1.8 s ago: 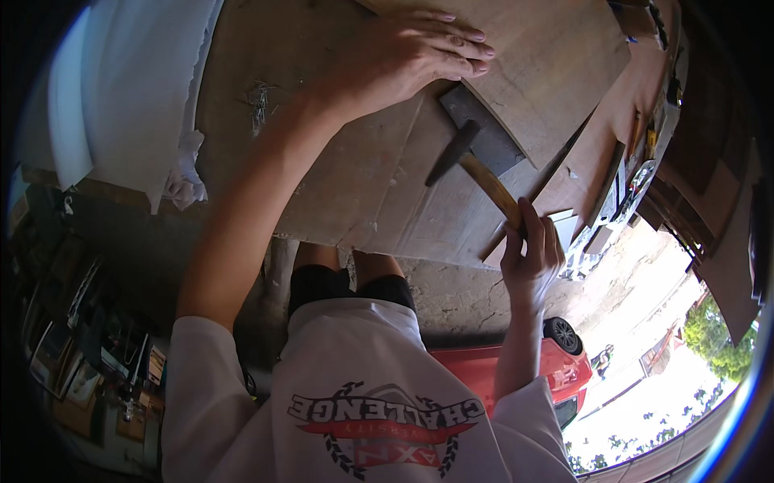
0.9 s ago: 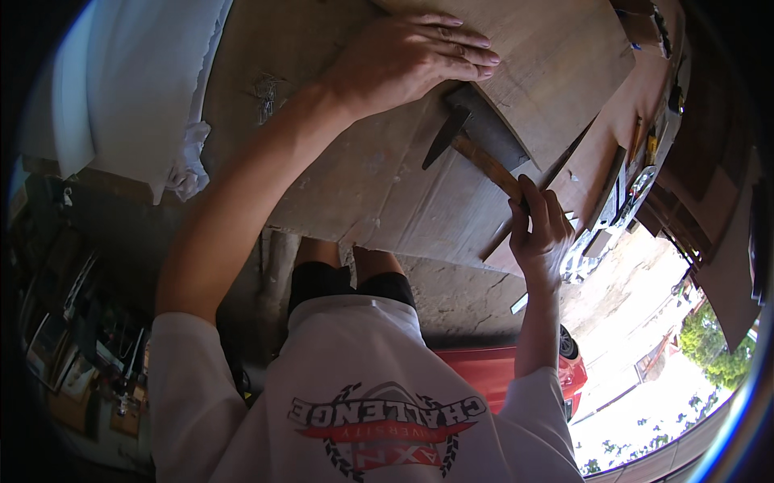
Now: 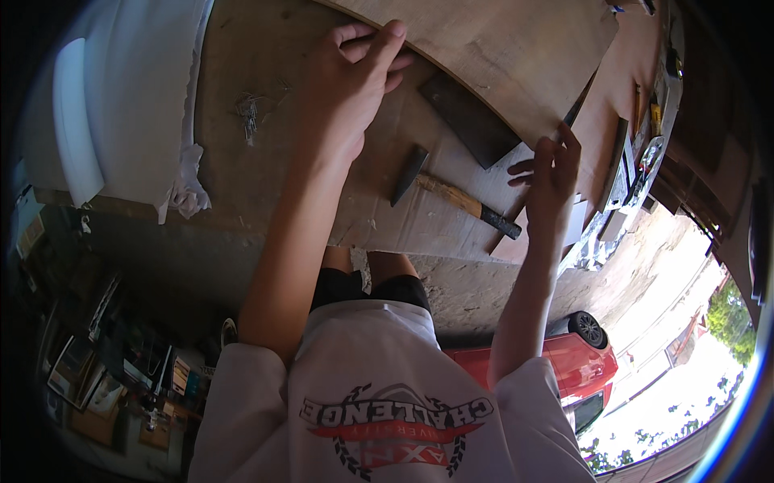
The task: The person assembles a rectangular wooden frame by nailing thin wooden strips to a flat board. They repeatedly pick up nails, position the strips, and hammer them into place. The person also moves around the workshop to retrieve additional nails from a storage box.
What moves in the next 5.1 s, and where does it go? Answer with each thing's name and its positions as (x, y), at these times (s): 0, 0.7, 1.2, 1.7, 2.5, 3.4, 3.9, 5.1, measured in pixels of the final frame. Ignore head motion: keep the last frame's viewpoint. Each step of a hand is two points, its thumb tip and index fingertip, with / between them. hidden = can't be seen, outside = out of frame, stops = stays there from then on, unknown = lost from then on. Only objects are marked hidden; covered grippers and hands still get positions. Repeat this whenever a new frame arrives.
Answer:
hammer with wooden handle: (453, 197) (453, 197) (451, 195) (537, 151) (677, 274) (632, 186) (593, 204) (431, 203)
large plywood board: (514, 42) (510, 45) (507, 39) (502, 26) (494, 21) (495, 21) (488, 15) outside
left hand: (402, 23)/(379, 31) (436, 34)/(405, 39) (437, 37)/(406, 43) (433, 38)/(403, 45) (429, 38)/(397, 45) (434, 39)/(399, 44) (433, 38)/(402, 40) (262, 148)/(250, 126)
right hand: (541, 143)/(556, 129) (537, 132)/(552, 122) (476, 218)/(496, 201) (540, 207)/(536, 199) (595, 266)/(573, 249) (576, 230)/(567, 224) (548, 240)/(538, 230) (303, 124)/(286, 111)

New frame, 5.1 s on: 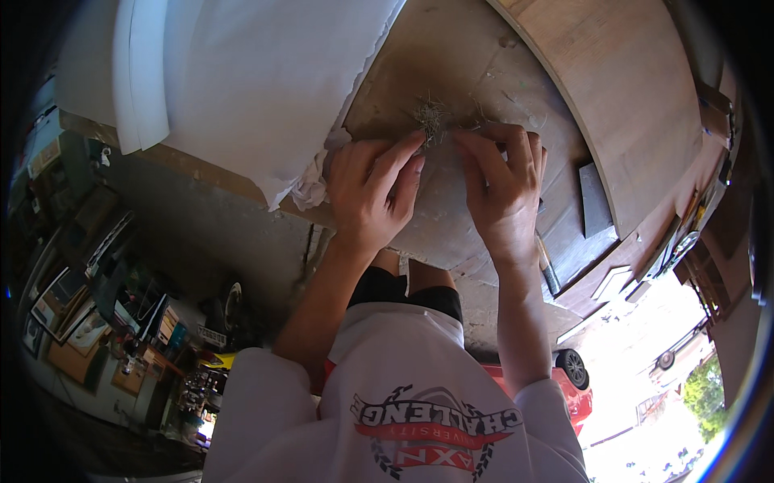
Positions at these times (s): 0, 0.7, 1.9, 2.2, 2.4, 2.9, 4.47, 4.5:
hammer with wooden handle: (543, 260) (543, 260) (543, 260) (543, 260) (543, 260) (543, 260) (636, 282) (635, 279)
large plywood board: (617, 91) (617, 91) (628, 127) (638, 152) (640, 153) (636, 157) (642, 161) (641, 160)
small nail: (449, 133) (481, 218) hidden hidden hidden hidden (620, 200) (620, 200)
left hand: (414, 158)/(418, 135) (467, 225)/(471, 210) (562, 115)/(548, 107) (578, 161)/(568, 151) (579, 136)/(569, 125) (563, 116)/(550, 107) (617, 196)/(617, 197) (617, 196)/(617, 197)
right hand: (466, 152)/(461, 135) (483, 229)/(492, 221) (619, 230)/(620, 218) (627, 251)/(627, 238) (641, 242)/(640, 231) (646, 244)/(651, 239) (604, 299)/(607, 288) (603, 296)/(608, 287)

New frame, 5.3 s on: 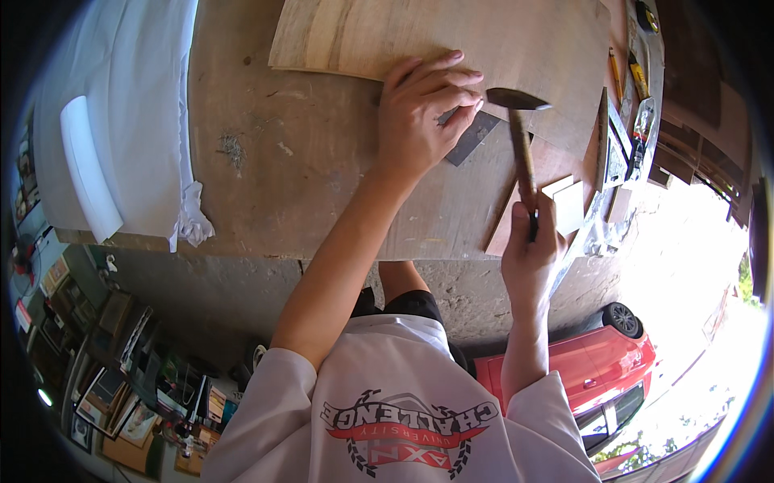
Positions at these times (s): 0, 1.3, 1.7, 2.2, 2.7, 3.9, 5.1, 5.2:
hammer with wooden handle: (521, 151) (480, 168) (488, 144) (469, 203) (477, 205) stops
large plywood board: (460, 39) (474, 48) (475, 48) (448, 36) (450, 35) (458, 44) (485, 45) (487, 45)
left hand: (475, 102)/(471, 105) (425, 91)/(465, 85) (426, 88)/(467, 79) (264, 11)/(262, 21) (298, 14)/(280, 20) (313, 16)/outside (446, 79)/(504, 51) (446, 91)/(520, 55)
right hand: (519, 205)/(527, 192) (516, 196)/(511, 162) (523, 173)/(521, 141) (503, 219)/(505, 197) (319, 126)/(352, 95) (327, 96)/(328, 59) (321, 114)/(322, 86) (324, 113)/(324, 85)

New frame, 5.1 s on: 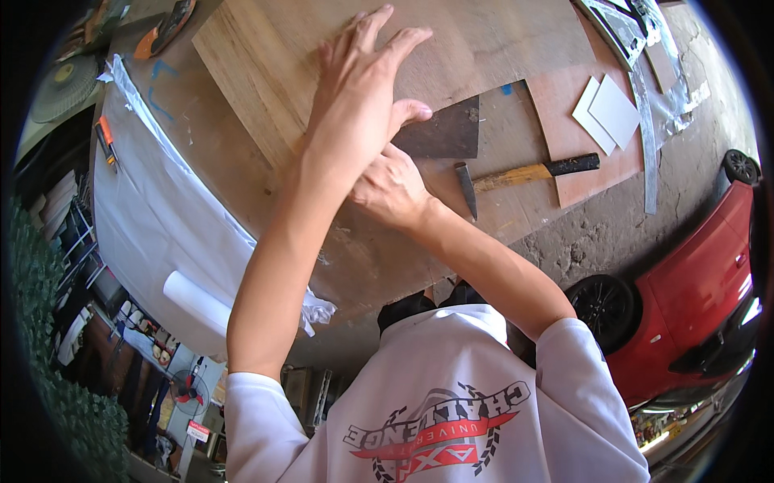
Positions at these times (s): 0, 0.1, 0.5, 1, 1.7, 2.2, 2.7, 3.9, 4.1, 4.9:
hammer with wooden handle: (520, 175) (520, 175) (520, 175) (520, 175) (520, 118) (647, 86) (528, 109) (517, 165) (502, 171) (534, 174)
large plywood board: (399, 42) (400, 43) (394, 37) (401, 41) (402, 37) (407, 37) (394, 26) (367, 29) stops
left hand: (408, 91)/(421, 27) (416, 100)/(434, 19) (417, 96)/(405, 0) (406, 78)/(381, 6) (388, 52)/(365, 5) (425, 90)/(389, 12) (423, 86)/(383, 9) (219, 202)/(210, 194) (255, 280)/(252, 269) (332, 266)/(320, 263)
right hand: (348, 187)/(331, 168) (349, 186)/(331, 168) (351, 177)/(329, 154) (554, 181)/(556, 162) (564, 161)/(564, 139) (612, 165)/(612, 145) (558, 158)/(558, 148) (562, 173)/(566, 182) (515, 188)/(524, 198) (347, 222)/(328, 222)

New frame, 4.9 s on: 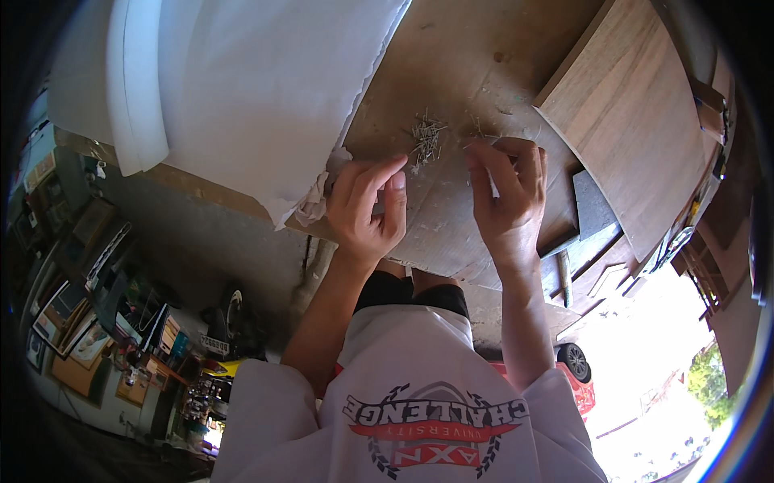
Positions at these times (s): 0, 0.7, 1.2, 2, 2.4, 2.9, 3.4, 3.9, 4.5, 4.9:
hammer with wooden handle: (564, 266) (564, 266) (564, 266) (564, 266) (564, 266) (547, 258) (590, 312) (607, 300) (612, 236) (631, 253)
small nail: hidden hidden (430, 148) (440, 183) (481, 216) (543, 222) (601, 181) (598, 176) (606, 183) (604, 182)
left hand: (395, 171)/(398, 156) (414, 164)/(430, 134) (401, 158)/(408, 134) (431, 193)/(426, 171) (470, 220)/(471, 204) (537, 222)/(539, 208) (600, 179)/(600, 176) (594, 172)/(595, 175) (599, 180)/(600, 186) (596, 178)/(596, 189)
right hand: (475, 163)/(474, 145) (455, 161)/(458, 148) (434, 156)/(441, 148) (447, 188)/(454, 183) (534, 232)/(538, 221) (543, 276)/(560, 271) (566, 322)/(572, 307) (579, 320)/(577, 304) (588, 272)/(600, 261) (603, 279)/(615, 270)

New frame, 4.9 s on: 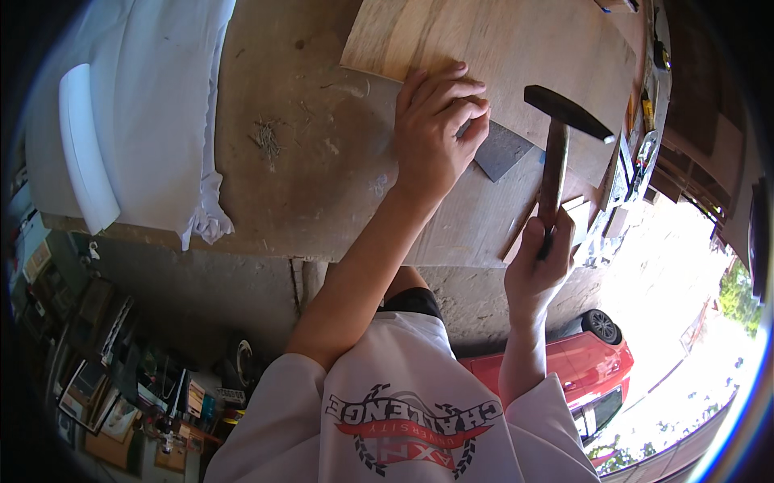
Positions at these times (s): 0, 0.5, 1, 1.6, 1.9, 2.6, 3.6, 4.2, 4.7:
hammer with wooden handle: (554, 169) (531, 164) (478, 185) (443, 194) stops
large plywood board: (514, 66) (514, 66) (512, 73) (512, 73) (505, 77) (503, 73) stops
thin wooden strip: hidden hidden (347, 30) (367, 8) (370, 10) hidden hidden hidden hidden
left hand: (480, 107)/(478, 117) (480, 109)/(480, 115) (376, 85)/(391, 36) (407, 32)/(367, 43) (414, 28)/(368, 5) (401, 42)/outside (388, 6)/(321, 15) (402, 18)/(357, 57) (395, 16)/(364, 46)
right hand: (537, 215)/(549, 200) (522, 212)/(531, 197) (499, 214)/(512, 189) (476, 162)/(526, 144) (470, 130)/(511, 118) (478, 122)/(496, 118) (481, 124)/(506, 113) (475, 119)/(497, 116) (476, 120)/(496, 118)

